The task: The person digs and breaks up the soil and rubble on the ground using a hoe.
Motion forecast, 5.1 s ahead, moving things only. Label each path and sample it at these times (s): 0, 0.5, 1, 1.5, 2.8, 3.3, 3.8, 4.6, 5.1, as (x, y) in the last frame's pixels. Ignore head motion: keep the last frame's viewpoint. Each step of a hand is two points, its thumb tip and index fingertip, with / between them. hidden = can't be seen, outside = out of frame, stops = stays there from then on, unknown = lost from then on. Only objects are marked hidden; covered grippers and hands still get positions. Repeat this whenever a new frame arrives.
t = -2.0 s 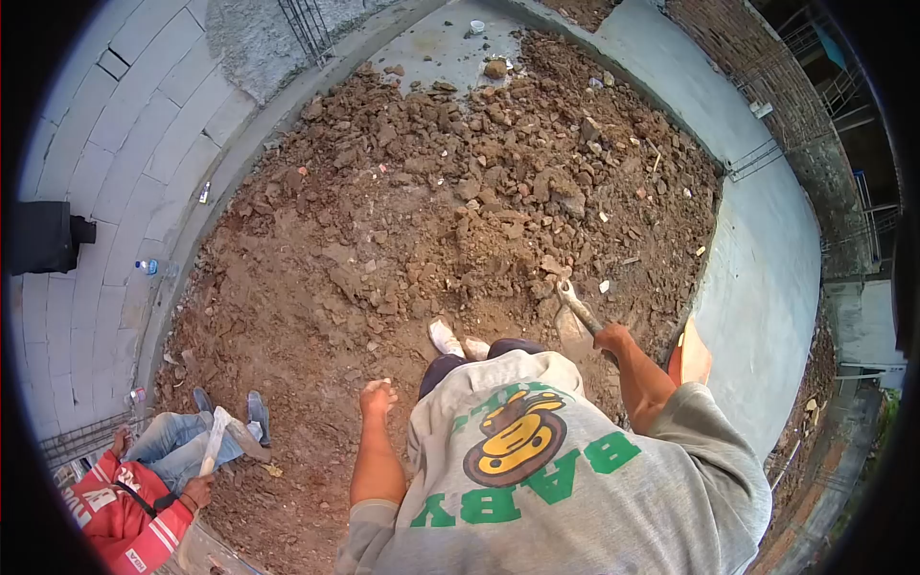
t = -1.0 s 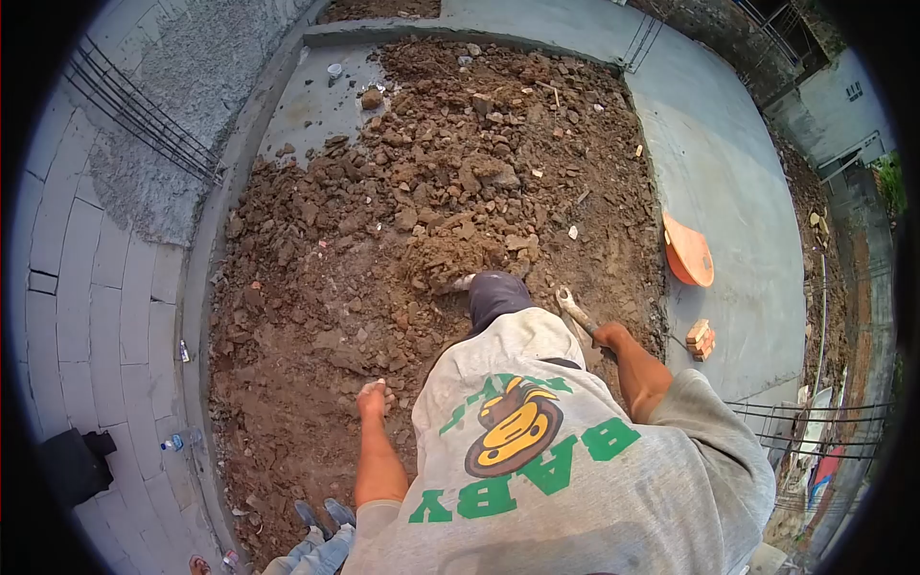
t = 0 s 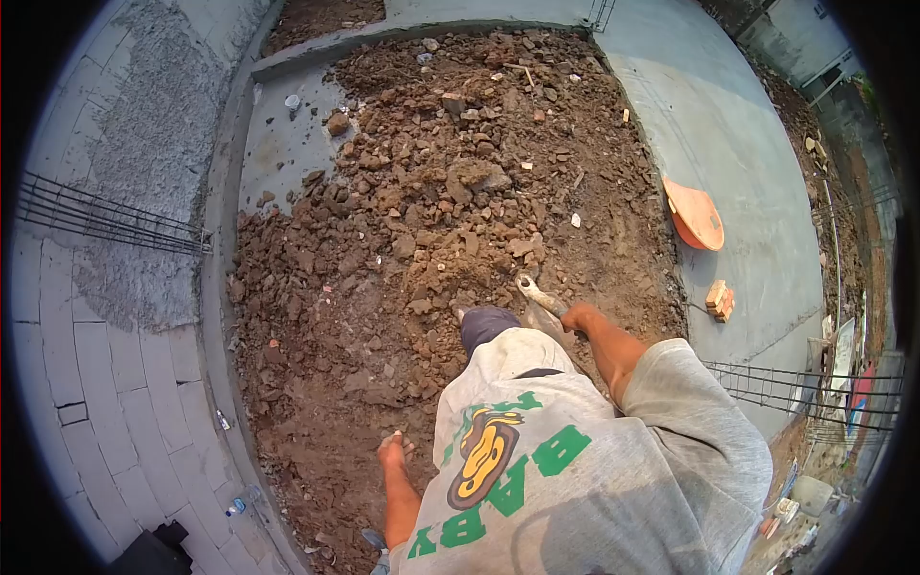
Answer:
hoe with blue-grey handle: (553, 305) (542, 270) (507, 312) (403, 330) (424, 281) (421, 291) (435, 288) (446, 241) (423, 197)
left hand: (398, 432)/(402, 434) (347, 327)/(349, 331) (295, 213)/(295, 217) (275, 209)/(273, 213) (385, 98)/(384, 102) (472, 95)/(470, 101) (356, 130)/(353, 132) (447, 72)/(445, 77) (531, 29)/(527, 32)
right hand: (566, 330)/(573, 329) (556, 294)/(558, 291) (488, 337)/(498, 340) (381, 347)/(396, 357) (399, 284)/(404, 297) (387, 293)/(394, 312) (407, 295)/(411, 311) (417, 231)/(418, 252) (407, 184)/(399, 205)

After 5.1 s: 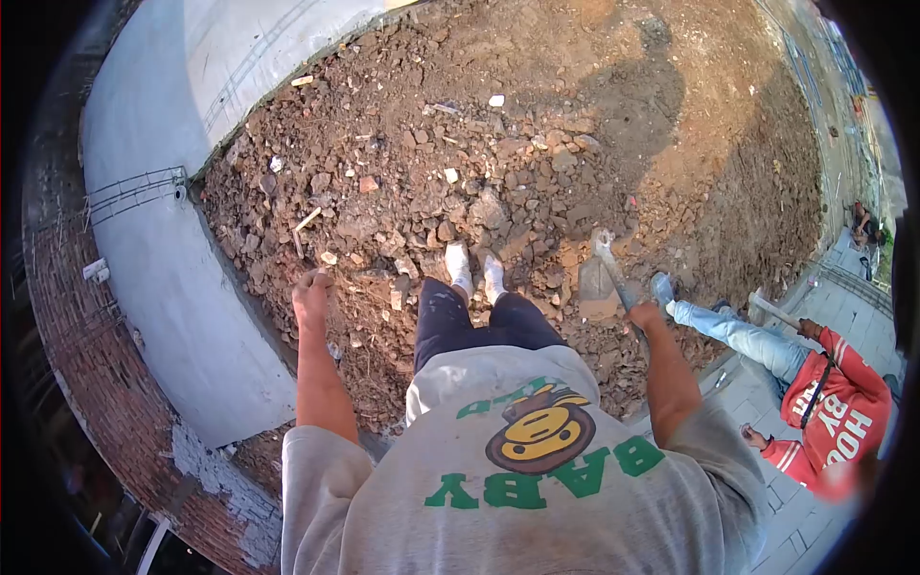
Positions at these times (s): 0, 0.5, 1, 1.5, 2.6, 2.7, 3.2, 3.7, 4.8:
hoe with blue-grey handle: (624, 290) (597, 311) (576, 295) (598, 256) (588, 204) (593, 192) (598, 142) (678, 115) (563, 186)
left hand: (321, 264)/(325, 267) (353, 274)/(353, 273) (365, 182)/(366, 186) (417, 138)/(413, 141) (528, 179)/(515, 185) (548, 169)/(536, 173) (525, 105)/(512, 114) (637, 167)/(624, 160) (512, 266)/(494, 264)
right hand: (626, 313)/(639, 310) (588, 344)/(593, 349) (569, 325)/(576, 330) (583, 291)/(584, 295) (579, 226)/(579, 233) (583, 212)/(583, 220) (588, 152)/(588, 166) (668, 109)/(671, 116) (577, 150)/(579, 157)

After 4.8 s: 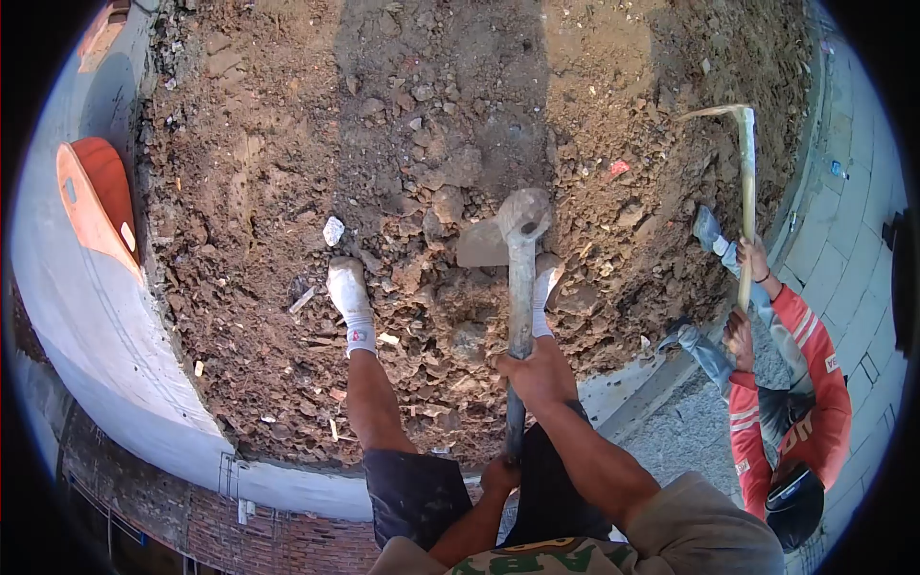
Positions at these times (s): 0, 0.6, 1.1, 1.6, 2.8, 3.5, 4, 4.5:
hoe with blue-grey handle: (520, 316) (567, 226) (505, 210) (596, 50) (534, 83) (505, 288) (473, 138) (544, 303)
left hand: (526, 464)/(508, 458) (516, 414)/(500, 411) (494, 389)/(477, 390) (529, 211)/(507, 211) (507, 253)/(485, 257) (502, 448)/(488, 449) (485, 315)/(470, 323) (522, 464)/(506, 462)
right hand: (503, 348)/(514, 333) (534, 250)/(540, 251) (478, 223)/(483, 218) outside/(591, 3) (513, 65)/(511, 70) (485, 317)/(493, 310) (454, 123)/(457, 128) (525, 345)/(533, 338)

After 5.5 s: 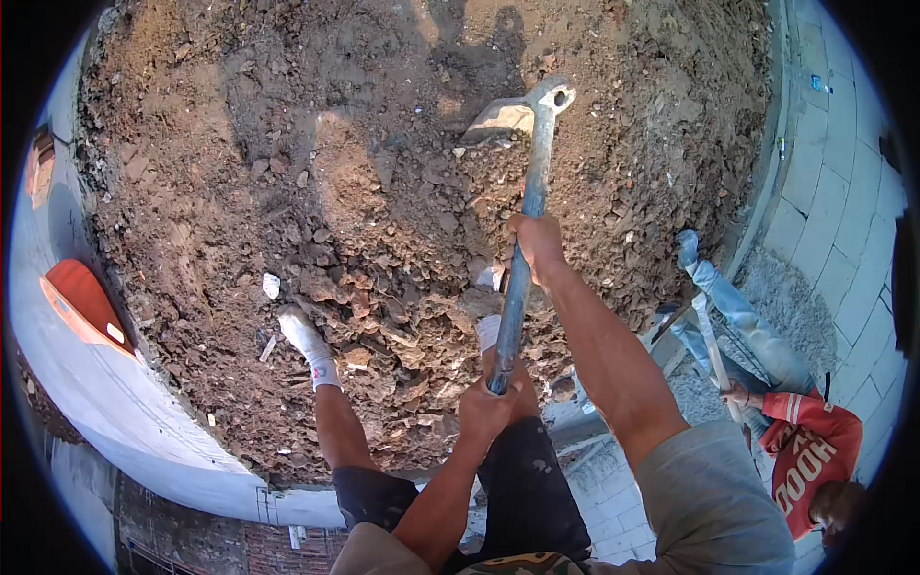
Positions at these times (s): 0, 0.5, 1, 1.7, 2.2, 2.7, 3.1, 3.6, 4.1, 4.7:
hoe with blue-grey handle: (530, 223) (550, 202) (444, 320) (579, 214) (582, 316) (488, 258) (457, 344) (475, 349) (543, 393) (409, 345)
left hand: (517, 381)/(503, 383) (486, 374)/(473, 369) (465, 467)/(453, 470) (524, 350)/(502, 342) (512, 448)/(496, 441) (484, 391)/(464, 387) (448, 446)/(435, 443) (480, 426)/(468, 426) (561, 470)/(551, 469) (414, 398)/(401, 397)
right hand: (508, 221)/(510, 228) (513, 218)/(526, 214) (430, 345)/(439, 342) (566, 200)/(563, 204) (570, 329)/(571, 333) (468, 242)/(470, 245) (443, 316)/(444, 318) (461, 324)/(462, 326) (533, 421)/(536, 419) (388, 317)/(391, 313)

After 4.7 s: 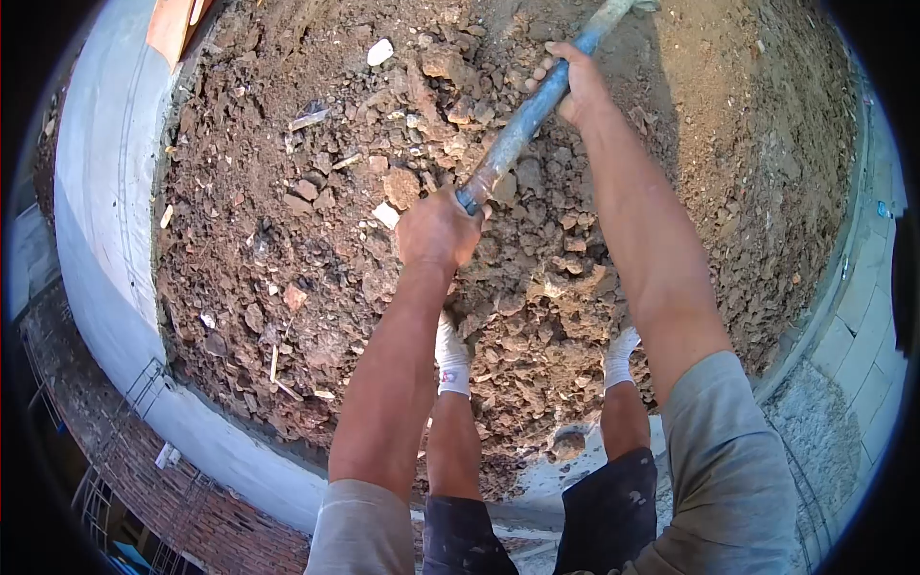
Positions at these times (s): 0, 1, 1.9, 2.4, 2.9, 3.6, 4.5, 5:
hoe with blue-grey handle: (552, 92) (682, 174) (570, 455) (715, 249) (654, 392) (749, 253) (575, 149) (515, 368)
left hand: (481, 215)/(456, 214) (635, 335)/(611, 333) outside/(462, 569) (644, 349)/(628, 337) (546, 520)/(524, 497) (702, 353)/(686, 348) (532, 293)/(517, 289) (444, 493)/(425, 489)
right hand: (547, 49)/(547, 57) (667, 170)/(669, 172) (550, 465)/(551, 470) (703, 236)/(700, 243) (662, 400)/(660, 404) (742, 249)/(734, 254) (572, 112)/(573, 118) (513, 338)/(513, 343)

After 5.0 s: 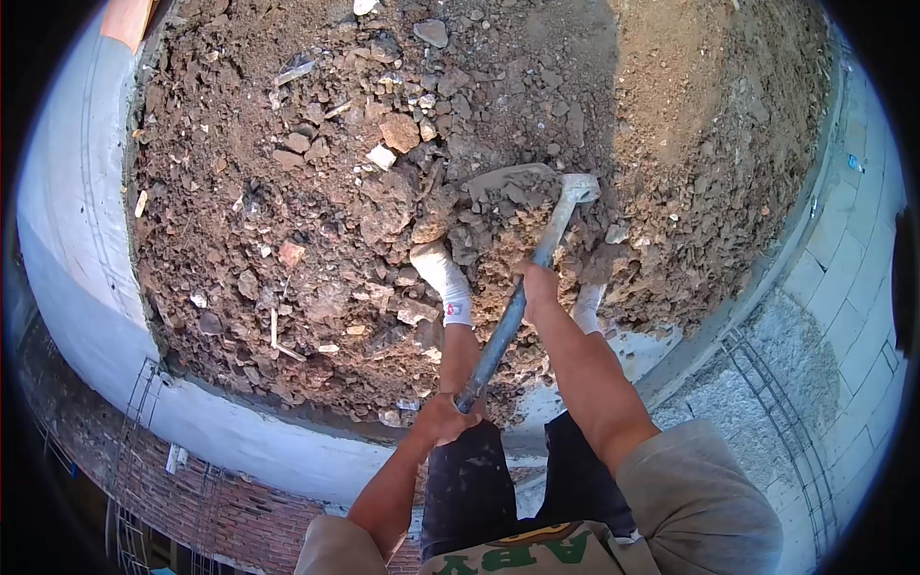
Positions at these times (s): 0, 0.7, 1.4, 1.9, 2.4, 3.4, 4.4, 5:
hoe with blue-grey handle: (526, 287) (559, 288) (622, 245) (561, 366) (647, 299) (628, 356) (609, 321) (495, 374)
left hand: (479, 416)/(457, 416) (543, 415)/(526, 405) (555, 343)/(541, 343) (531, 457)/(523, 458) (569, 359)/(563, 349) (544, 402)/(537, 397) (521, 371)/(518, 361) (431, 457)/(423, 446)
right hand: (520, 261)/(519, 265) (545, 259)/(546, 262) (630, 219)/(629, 223) (557, 366)/(557, 360) (658, 280)/(655, 281) (632, 350)/(632, 351) (616, 306)/(614, 307) (485, 371)/(485, 372)

